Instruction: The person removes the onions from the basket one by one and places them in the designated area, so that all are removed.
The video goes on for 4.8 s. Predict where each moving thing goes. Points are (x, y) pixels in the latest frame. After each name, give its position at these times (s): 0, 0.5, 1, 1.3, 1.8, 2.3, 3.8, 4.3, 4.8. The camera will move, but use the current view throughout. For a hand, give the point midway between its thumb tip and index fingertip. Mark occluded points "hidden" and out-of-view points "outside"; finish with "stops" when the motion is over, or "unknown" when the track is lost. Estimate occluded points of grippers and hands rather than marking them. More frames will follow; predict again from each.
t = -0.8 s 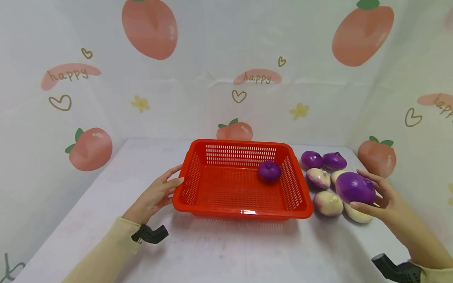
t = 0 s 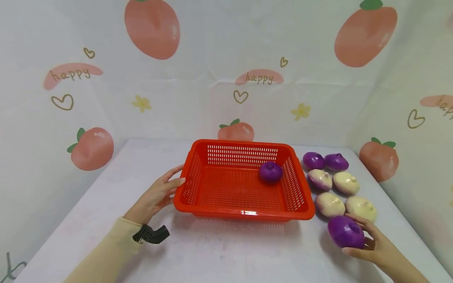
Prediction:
purple onion: (346, 233) (333, 233) (330, 234) stops
right hand: (346, 232) (333, 232) (331, 234) (329, 234) (329, 234) (329, 234) (270, 139) (259, 157) (259, 167)

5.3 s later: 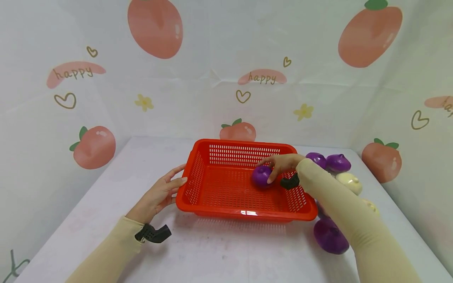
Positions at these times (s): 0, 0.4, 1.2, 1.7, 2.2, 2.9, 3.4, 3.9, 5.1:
purple onion: (263, 176) (263, 171) (323, 142) (368, 192) (386, 230) (372, 242) stops
right hand: (260, 175) (259, 171) (326, 140) (372, 191) (390, 228) (374, 239) stops

